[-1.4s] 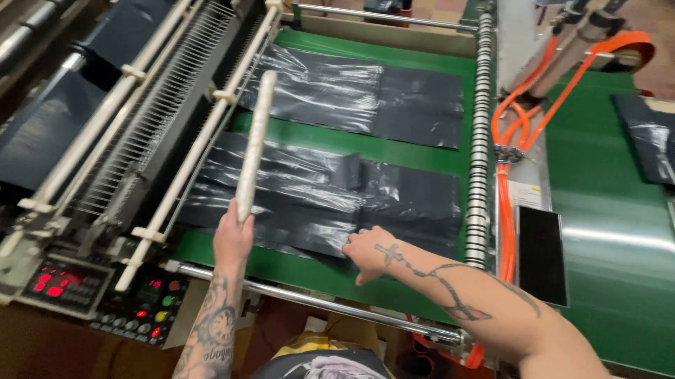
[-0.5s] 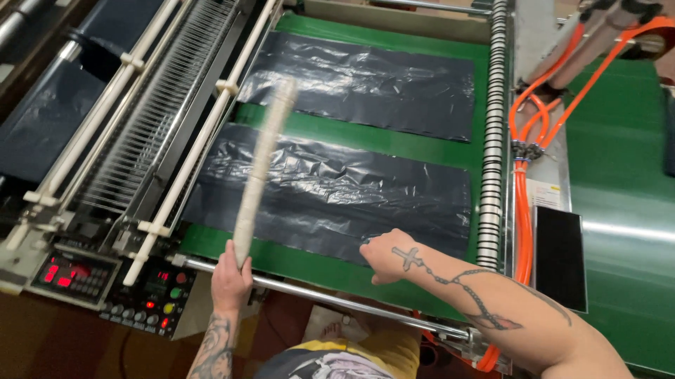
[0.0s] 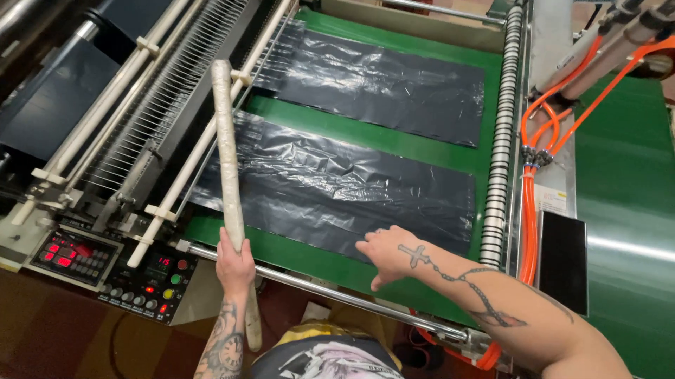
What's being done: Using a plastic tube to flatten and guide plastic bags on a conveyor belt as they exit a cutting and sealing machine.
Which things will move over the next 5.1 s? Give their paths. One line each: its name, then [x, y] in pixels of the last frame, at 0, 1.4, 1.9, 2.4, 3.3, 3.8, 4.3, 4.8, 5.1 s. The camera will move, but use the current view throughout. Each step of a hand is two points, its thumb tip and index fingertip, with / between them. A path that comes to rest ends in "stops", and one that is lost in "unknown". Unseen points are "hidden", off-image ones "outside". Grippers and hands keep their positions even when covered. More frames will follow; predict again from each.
long white plastic-wrapped tube: [232, 200] [227, 184] [299, 187] [367, 208] [245, 168] [395, 194] [250, 182] [217, 183] [311, 166]
left hand: [246, 240]/[222, 227] [242, 239]/[218, 225] [305, 200]/[293, 179] [350, 237]/[350, 210] [250, 203]/[231, 186] [401, 194]/[395, 179] [246, 244]/[230, 227] [234, 231]/[212, 218] [317, 184]/[299, 168]
right hand: [373, 289]/[366, 252] [377, 279]/[379, 255] [373, 276]/[375, 251] [377, 276]/[380, 256] [359, 278]/[368, 251] [377, 274]/[387, 260] [371, 269]/[377, 251] [360, 274]/[359, 241] [361, 266]/[371, 231]

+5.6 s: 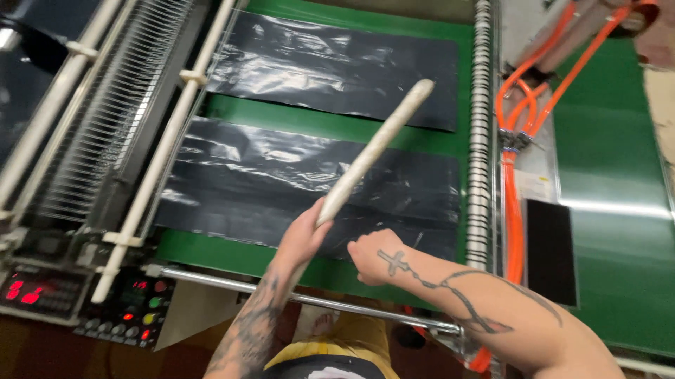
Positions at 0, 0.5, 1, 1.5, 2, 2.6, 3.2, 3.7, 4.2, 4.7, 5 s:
long white plastic-wrapped tube: [342, 192] [188, 199] [221, 160] [381, 181] [212, 201] [236, 163] [347, 198] [184, 208] [191, 210] [191, 202] [188, 197]
left hand: [332, 222]/[325, 195] [214, 258]/[183, 248] [233, 195]/[209, 179] [383, 186]/[375, 171] [221, 258]/[200, 242] [244, 194]/[223, 178] [342, 215]/[338, 193] [201, 258]/[178, 245] stops
right hand: [360, 277]/[363, 255] [359, 277]/[359, 255] [346, 281]/[347, 253] [370, 291]/[374, 276] [368, 273]/[367, 260] [353, 273]/[352, 256] [362, 276]/[365, 274] [357, 272]/[357, 260] [354, 268]/[357, 258] [356, 271]/[359, 260] [356, 274]/[359, 259]

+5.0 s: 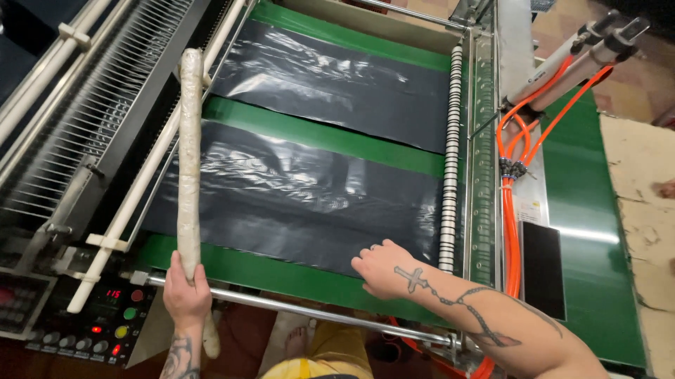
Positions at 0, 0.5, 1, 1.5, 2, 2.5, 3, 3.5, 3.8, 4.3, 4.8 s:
long white plastic-wrapped tube: [189, 200] [188, 206] [187, 198] [254, 196] [356, 225] [203, 208] [213, 211] [211, 205] [320, 194] [311, 217] [207, 207]
left hand: [199, 268]/[175, 253] [199, 266]/[177, 251] [201, 264]/[177, 251] [260, 214]/[241, 198] [350, 245]/[346, 218] [217, 268]/[194, 253] [221, 269]/[200, 253] [218, 241]/[197, 225] [329, 199]/[314, 181] [294, 257]/[287, 231] [215, 274]/[193, 258]
right hand: [363, 286]/[365, 271] [364, 290]/[363, 274] [356, 300]/[357, 281] [346, 288]/[343, 258] [360, 283]/[364, 276] [362, 288]/[361, 274] [362, 285]/[361, 271] [360, 273]/[360, 267] [363, 273]/[361, 271] [365, 279]/[364, 278] [359, 281]/[360, 276]

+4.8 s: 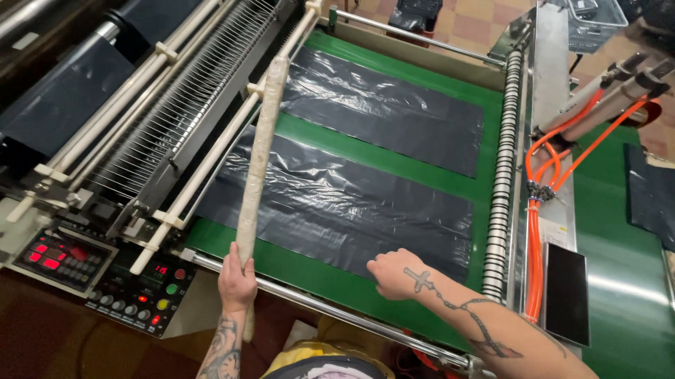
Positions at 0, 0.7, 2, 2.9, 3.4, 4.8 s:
long white plastic-wrapped tube: [251, 200] [390, 206] [260, 203] [284, 211] [236, 201] [224, 189]
left hand: [250, 260]/[233, 244] [395, 212]/[385, 197] [262, 226]/[247, 209] [268, 258]/[262, 237] [239, 253]/[220, 238] [236, 254]/[217, 240]
right hand: [380, 283]/[382, 279] [386, 288]/[391, 275] [380, 283]/[380, 283] [387, 299]/[398, 301] [385, 287]/[393, 293] [383, 295]/[385, 279]

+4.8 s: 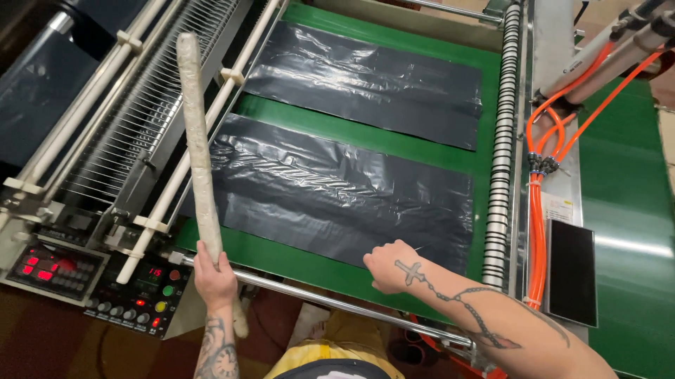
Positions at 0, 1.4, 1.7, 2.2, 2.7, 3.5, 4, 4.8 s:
long white plastic-wrapped tube: [202, 187] [204, 190] [218, 190] [309, 190] [352, 239] [237, 204] [398, 208] [222, 197]
left hand: [224, 253]/[202, 241] [229, 259]/[203, 246] [228, 258]/[208, 245] [312, 219]/[294, 201] [337, 264]/[339, 238] [240, 249]/[225, 233] [405, 214]/[398, 194] [237, 262]/[214, 248]
right hand: [376, 285]/[378, 267] [381, 284]/[381, 283] [381, 282]/[381, 286] [380, 284]/[385, 287] [379, 299]/[383, 297] [371, 285]/[371, 268] [385, 273]/[390, 266] [379, 280]/[381, 279]

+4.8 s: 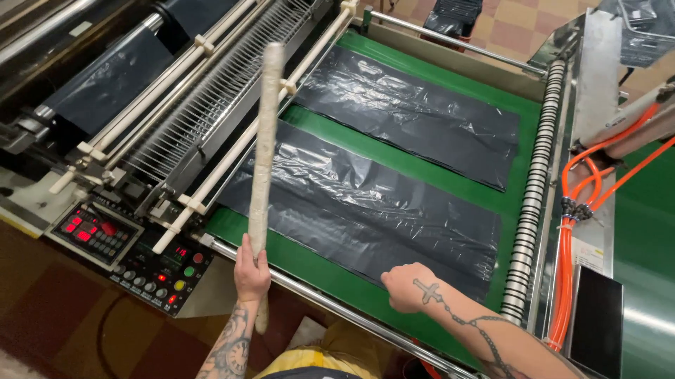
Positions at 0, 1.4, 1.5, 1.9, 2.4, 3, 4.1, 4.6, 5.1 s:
long white plastic-wrapped tube: [260, 189] [267, 203] [259, 200] [258, 213] [426, 244] [264, 184] [274, 195] stops
left hand: [262, 252]/[245, 235] [264, 252]/[248, 231] [263, 249]/[244, 232] [264, 242]/[246, 224] [425, 264]/[421, 233] [264, 254]/[248, 234] [266, 250]/[251, 230] stops
right hand: [396, 292]/[398, 292] [390, 303]/[397, 294] [389, 303]/[397, 296] [383, 295]/[386, 281] [395, 304]/[397, 290] [394, 303]/[397, 298] stops

